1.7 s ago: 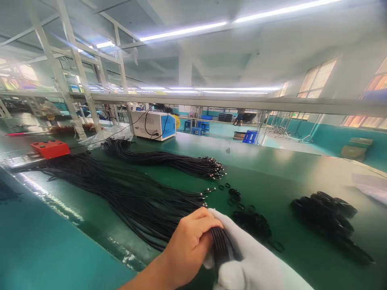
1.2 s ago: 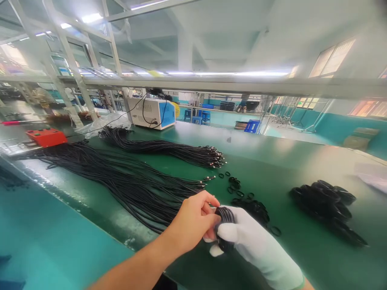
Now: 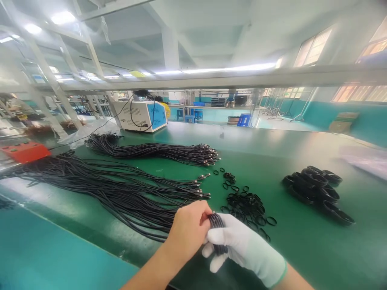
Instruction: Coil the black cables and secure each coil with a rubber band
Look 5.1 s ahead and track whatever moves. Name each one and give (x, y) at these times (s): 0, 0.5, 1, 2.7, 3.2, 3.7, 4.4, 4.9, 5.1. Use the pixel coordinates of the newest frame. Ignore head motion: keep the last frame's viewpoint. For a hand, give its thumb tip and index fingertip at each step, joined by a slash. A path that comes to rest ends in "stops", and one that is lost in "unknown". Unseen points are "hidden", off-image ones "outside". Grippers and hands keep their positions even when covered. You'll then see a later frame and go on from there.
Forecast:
black cable: (218, 232) (220, 226) (259, 196) (219, 217) (224, 219) (228, 218) (235, 216) (223, 203) (219, 206)
black rubber band: hidden hidden hidden hidden hidden (220, 209) (233, 215) hidden hidden
left hand: (205, 219)/(211, 220) (208, 213)/(214, 210) (222, 208)/(227, 211) (228, 243)/(229, 205) (216, 224)/(217, 226) (217, 210)/(215, 202) (221, 205)/(234, 193) (215, 193)/(215, 198) (220, 211)/(217, 211)
right hand: (208, 237)/(200, 232) (214, 228)/(210, 224) (252, 188)/(247, 185) (214, 236)/(211, 202) unknown

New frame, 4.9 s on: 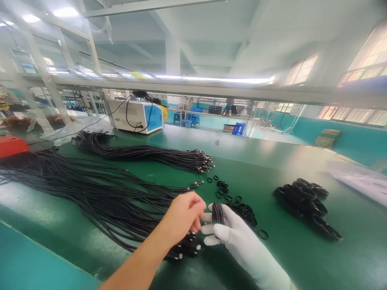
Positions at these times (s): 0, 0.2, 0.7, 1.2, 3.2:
black cable: (218, 216) (213, 219) (209, 226) (216, 227) hidden
left hand: (210, 204)/(209, 210) (214, 224)/(211, 224) (198, 220)/(213, 213) (203, 217)/(214, 202) (102, 144)/(115, 136)
right hand: (212, 227)/(208, 210) (208, 240)/(203, 217) (206, 242)/(199, 220) (222, 214)/(202, 223) (241, 183)/(219, 187)

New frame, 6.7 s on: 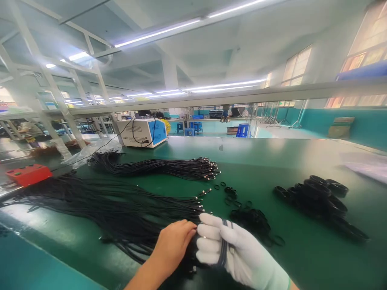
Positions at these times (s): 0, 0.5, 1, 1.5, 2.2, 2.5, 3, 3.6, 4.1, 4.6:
black cable: (223, 246) (211, 274) (216, 248) (221, 238) (214, 271) (216, 281) (210, 269) outside outside (214, 280)
left hand: (194, 231)/(200, 236) (202, 259)/(197, 259) (187, 231)/(195, 233) (208, 250)/(205, 260) (204, 241)/(204, 248) (208, 253)/(209, 251) (203, 259)/(205, 253) (197, 279)/(208, 277) (206, 277)/(221, 265) (200, 259)/(221, 259)
right hand: (227, 230)/(213, 224) (206, 275)/(195, 273) (218, 229)/(204, 219) (213, 226)/(204, 218) unknown

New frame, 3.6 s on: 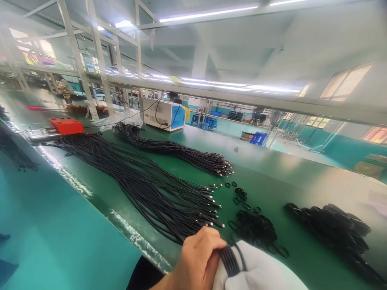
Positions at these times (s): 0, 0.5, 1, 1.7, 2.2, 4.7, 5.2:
black cable: (231, 263) (238, 267) (236, 255) (240, 237) (238, 231) (254, 214) (235, 229)
left hand: (216, 251)/(229, 251) (228, 251)/(244, 246) (225, 235)/(246, 241) (227, 220)/(232, 217) (227, 226)/(227, 220) (226, 234)/(232, 232) (239, 254)/(236, 225)
right hand: outside/(213, 282) (229, 283)/(212, 269) (240, 263)/(229, 220) (236, 240)/(221, 230) (233, 226)/(223, 226) (247, 228)/(242, 210) (226, 233)/(231, 201)

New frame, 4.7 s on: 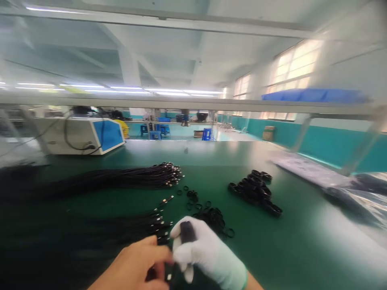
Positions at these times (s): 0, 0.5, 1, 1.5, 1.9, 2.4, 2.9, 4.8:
black cable: (187, 235) (180, 260) (195, 243) (190, 251) (175, 253) (172, 251) (168, 259) hidden
black rubber band: hidden (186, 284) (187, 249) (185, 250) hidden hidden hidden hidden
left hand: (161, 287)/(168, 277) outside/(179, 256) (167, 268)/(170, 259) (171, 235)/(175, 223) (184, 240)/(181, 228) (175, 254)/(176, 256) (159, 249)/(174, 240) (78, 253)/(77, 247)
right hand: (179, 262)/(177, 238) (173, 271)/(177, 222) (196, 269)/(186, 243) (190, 269)/(173, 235) (171, 263)/(168, 236) (167, 271)/(165, 239) (164, 282)/(159, 249) unknown

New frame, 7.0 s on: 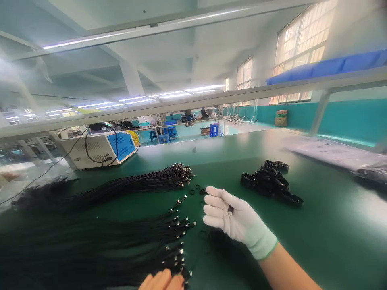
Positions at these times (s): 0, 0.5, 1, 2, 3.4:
black cable: (229, 214) (190, 272) (205, 246) (194, 257) outside
right hand: (223, 190)/(218, 195) (193, 256)/(171, 273) (199, 228)/(188, 228) (186, 253)/(178, 249) (181, 268)/(169, 266)

